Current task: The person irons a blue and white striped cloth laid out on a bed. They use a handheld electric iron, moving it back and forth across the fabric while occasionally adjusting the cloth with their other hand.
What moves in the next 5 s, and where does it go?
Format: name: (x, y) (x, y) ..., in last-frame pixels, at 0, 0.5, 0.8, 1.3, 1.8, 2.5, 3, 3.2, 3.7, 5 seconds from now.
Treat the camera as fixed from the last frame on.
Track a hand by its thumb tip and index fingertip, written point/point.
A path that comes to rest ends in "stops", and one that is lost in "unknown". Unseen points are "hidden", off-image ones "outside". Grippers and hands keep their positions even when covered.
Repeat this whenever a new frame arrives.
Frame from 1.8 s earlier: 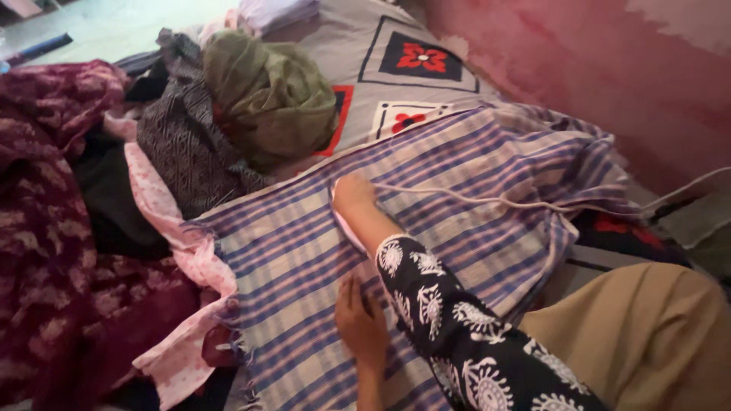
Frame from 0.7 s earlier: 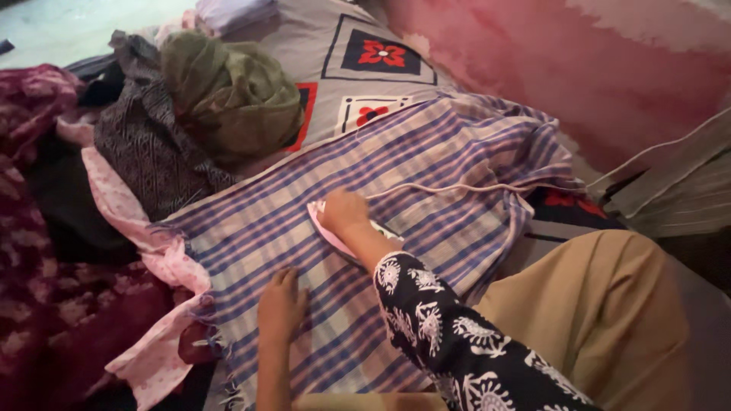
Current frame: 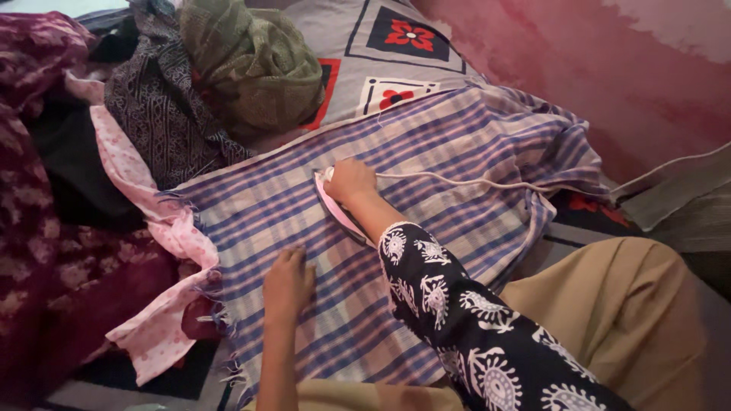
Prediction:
pink and white electric iron: (347, 207) (365, 223) (369, 226) (351, 204) (340, 194) (369, 222) (376, 227) (373, 226) (359, 218) (376, 229)
left hand: (312, 266)/(303, 248) (316, 278)/(300, 252) (319, 278)/(301, 252) (320, 271)/(304, 251) (318, 267)/(304, 251) (326, 287)/(312, 260) (327, 286)/(315, 263) stops
right hand: (327, 181)/(338, 177) (336, 211)/(347, 199) (341, 214)/(351, 206) (316, 181)/(336, 183) (310, 169)/(329, 170) (337, 204)/(349, 202) (347, 211)/(357, 210) (343, 207)/(352, 205) (328, 191)/(342, 194) (348, 213)/(357, 210)

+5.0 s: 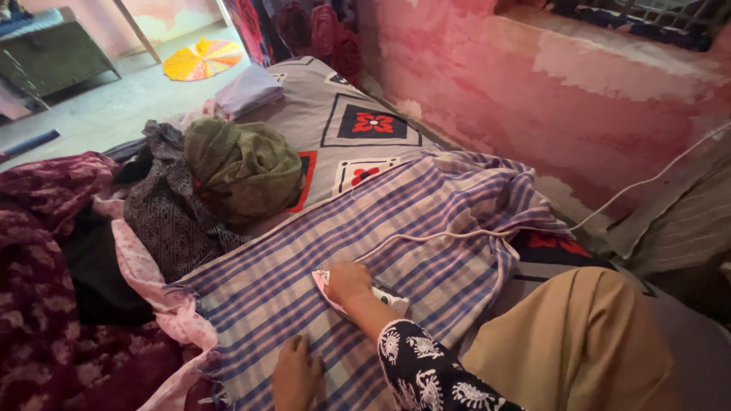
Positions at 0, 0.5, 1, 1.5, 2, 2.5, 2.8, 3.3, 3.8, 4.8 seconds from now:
pink and white electric iron: (356, 295) (343, 290) (338, 288) (359, 300) (367, 309) (356, 304) (348, 297) (328, 286) (339, 293) (348, 298)
left hand: (317, 356)/(305, 336) (300, 340)/(267, 323) (281, 344)/(241, 323) (295, 357)/(256, 335) (316, 362)/(281, 342) (320, 361)/(284, 339) (319, 362)/(287, 339) (319, 360)/(285, 337) (319, 349)/(285, 331) (319, 352)/(291, 332)
right hand: (329, 282)/(338, 279) (312, 272)/(327, 268) (311, 277)/(325, 272) (331, 292)/(341, 285) (340, 299)/(352, 287) (328, 290)/(341, 281) (324, 281)/(335, 275) (306, 264)/(316, 262) (313, 287)/(325, 277) (322, 298)/(334, 281)

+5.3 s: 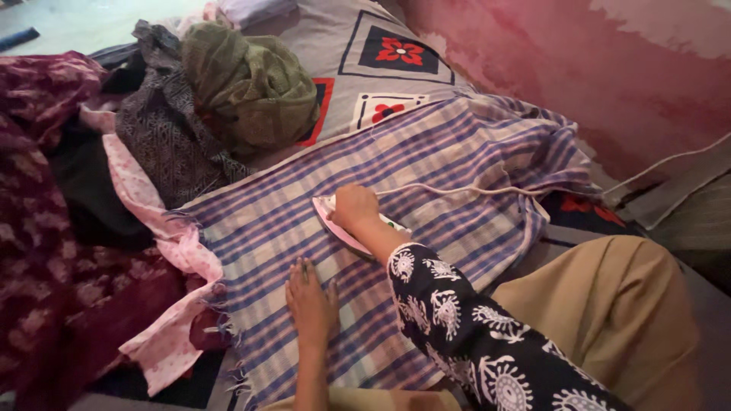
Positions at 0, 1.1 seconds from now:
pink and white electric iron: (358, 225) (380, 255)
left hand: (333, 281)/(304, 260) (361, 288)/(338, 252)
right hand: (328, 218)/(345, 205) (359, 269)/(357, 254)

